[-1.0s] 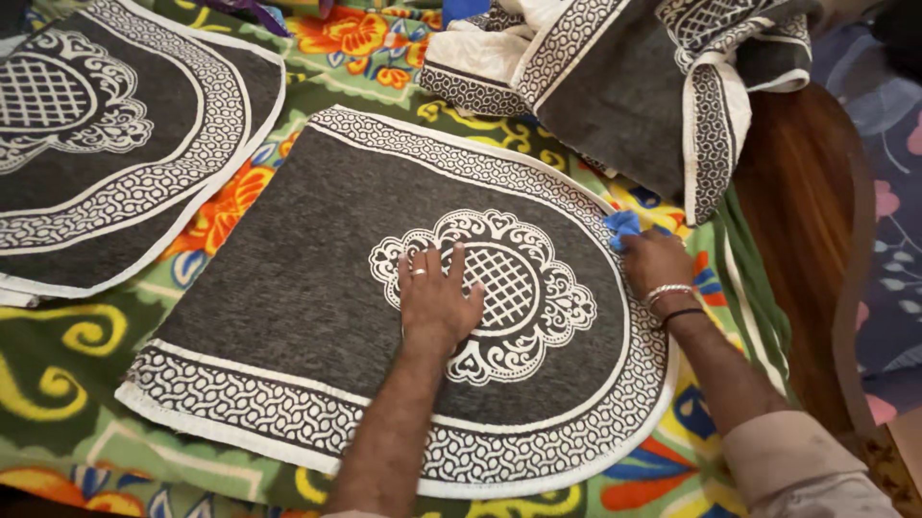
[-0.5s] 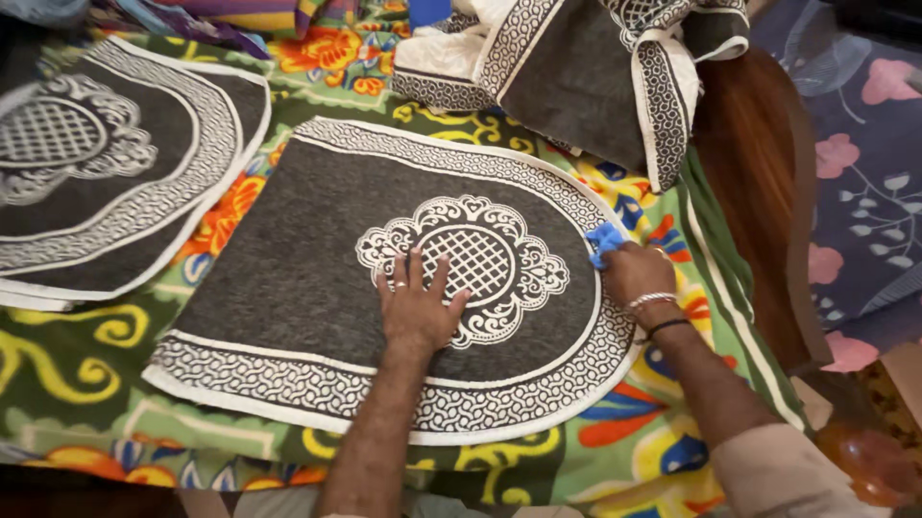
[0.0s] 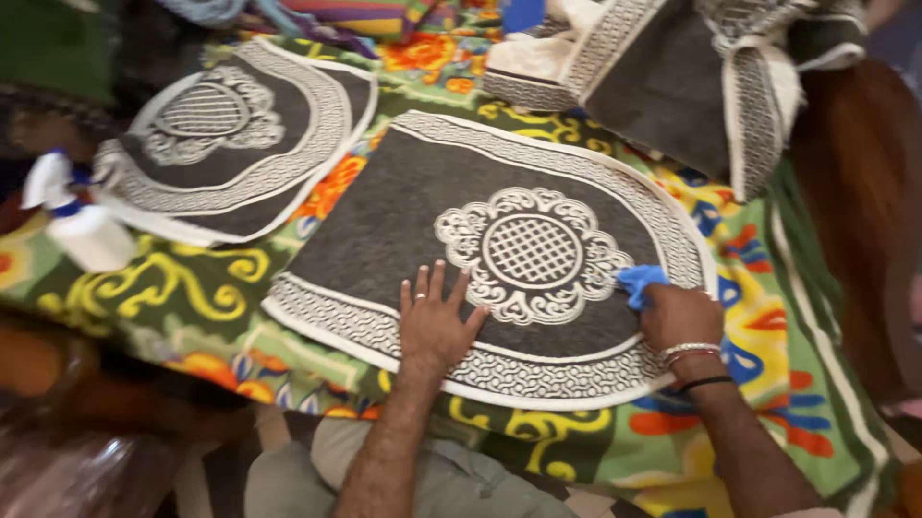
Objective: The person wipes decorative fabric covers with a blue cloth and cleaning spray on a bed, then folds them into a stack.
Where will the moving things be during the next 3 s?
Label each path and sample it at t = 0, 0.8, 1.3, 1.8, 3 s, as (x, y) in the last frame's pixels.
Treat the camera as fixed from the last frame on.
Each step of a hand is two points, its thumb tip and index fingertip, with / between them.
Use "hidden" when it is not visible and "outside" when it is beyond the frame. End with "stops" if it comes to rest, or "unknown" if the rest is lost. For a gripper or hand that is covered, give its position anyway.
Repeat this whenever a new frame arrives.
blue cleaning cloth: (641, 282) (458, 347) (366, 360) (309, 350) (294, 311)
left hand: (487, 309)/(463, 271) (399, 323)/(379, 288) (327, 313)/(310, 271) (278, 307)/(269, 279) (260, 314)/(269, 288)
right hand: (635, 305)/(636, 293) (476, 382)/(455, 365) (399, 391)/(372, 380) (337, 362)/(310, 347) (291, 308)/(273, 281)

